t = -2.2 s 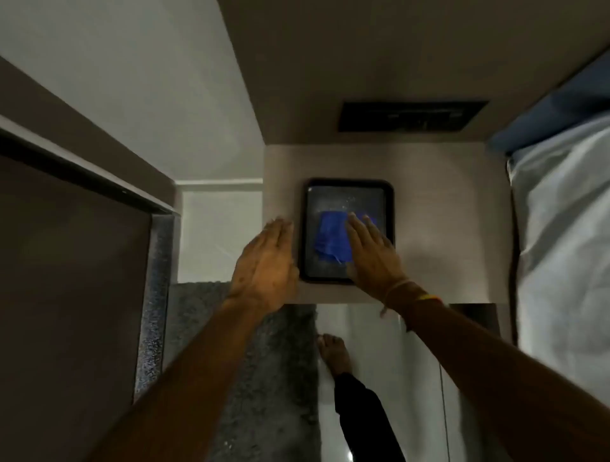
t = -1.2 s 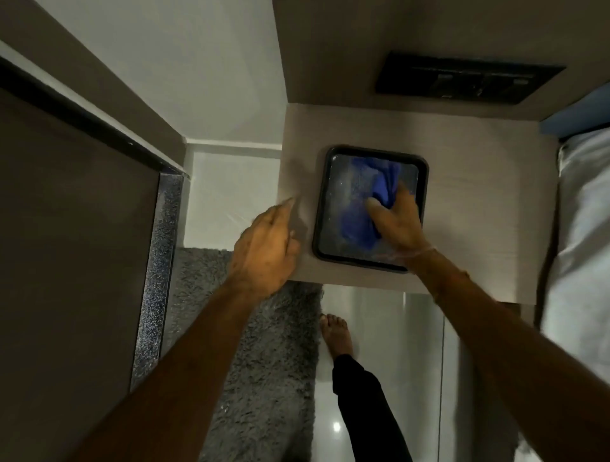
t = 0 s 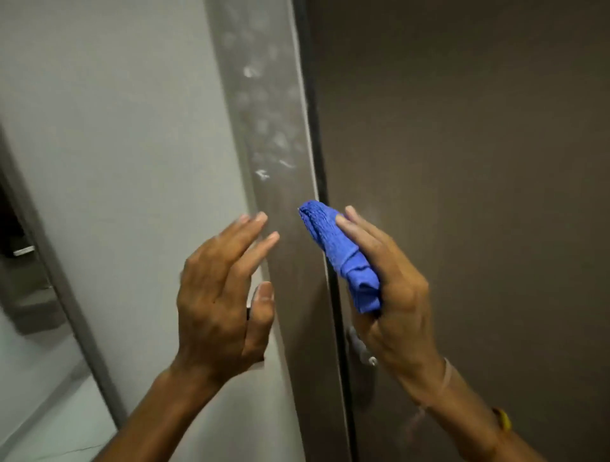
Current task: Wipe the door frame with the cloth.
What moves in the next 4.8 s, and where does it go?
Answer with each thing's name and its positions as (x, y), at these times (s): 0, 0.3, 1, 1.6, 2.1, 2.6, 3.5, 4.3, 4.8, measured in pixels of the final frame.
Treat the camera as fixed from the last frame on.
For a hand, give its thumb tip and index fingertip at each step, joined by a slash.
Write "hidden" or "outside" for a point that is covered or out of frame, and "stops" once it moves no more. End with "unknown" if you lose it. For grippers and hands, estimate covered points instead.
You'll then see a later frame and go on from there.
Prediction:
blue folded cloth: (343, 255) (318, 237) (297, 207) (293, 156) (272, 12) (269, 13) (277, 36) (293, 40) (281, 26)
left hand: (262, 273)/(268, 229) (200, 220)/(190, 168) (218, 168)/(197, 112) (195, 90)/(156, 26) (198, 83)/(162, 21) (197, 83)/(161, 19) (199, 84)/(163, 22) (202, 90)/(162, 25) (203, 92)/(163, 26)
right hand: (347, 256)/(344, 216) (307, 248)/(299, 199) (244, 230)/(259, 179) (245, 172)/(254, 119) (212, 23)/outside (212, 16)/outside (212, 48)/outside (250, 53)/outside (232, 39)/outside

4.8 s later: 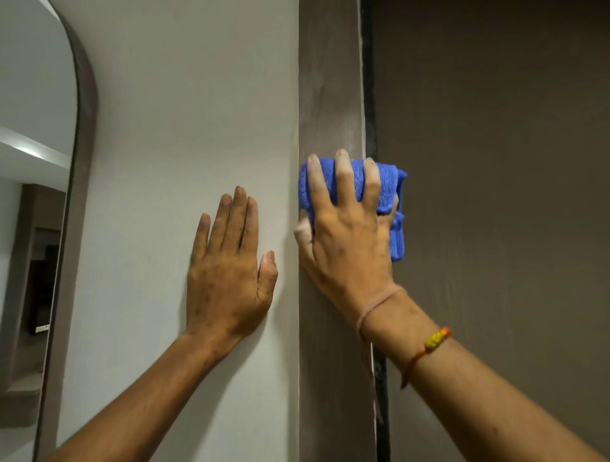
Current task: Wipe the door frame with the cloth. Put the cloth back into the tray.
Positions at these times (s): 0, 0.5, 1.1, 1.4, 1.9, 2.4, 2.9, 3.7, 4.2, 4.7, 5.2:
blue folded cloth: (353, 208) (350, 195) (368, 150) (372, 206) (371, 222) (359, 128) (350, 135) (349, 197) outside hidden hidden
left hand: (269, 253)/(248, 199) (268, 251)/(248, 198) (270, 252)/(250, 198) (269, 252)/(249, 199) (270, 252)/(249, 198) (269, 252)/(249, 198) (269, 252)/(249, 198) (266, 251)/(249, 201) outside unknown
right hand: (307, 215)/(319, 160) (298, 199)/(317, 143) (331, 152)/(350, 100) (336, 216)/(357, 159) (321, 227)/(348, 175) (303, 123)/(327, 75) (291, 135)/(310, 86) (291, 207)/(314, 152) outside unknown

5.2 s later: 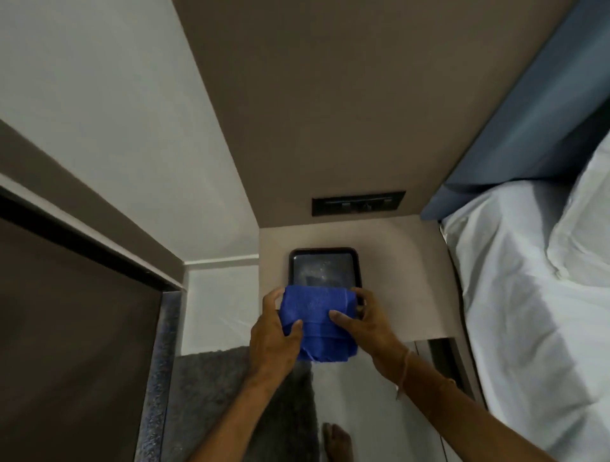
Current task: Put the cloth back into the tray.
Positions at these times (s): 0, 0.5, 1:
blue folded cloth: (319, 322) (324, 289) (322, 291)
left hand: (300, 315)/(284, 282) (315, 292)/(310, 281) (318, 313)/(314, 289)
right hand: (328, 312)/(345, 292) (334, 292)/(339, 284) (331, 314)/(329, 285)

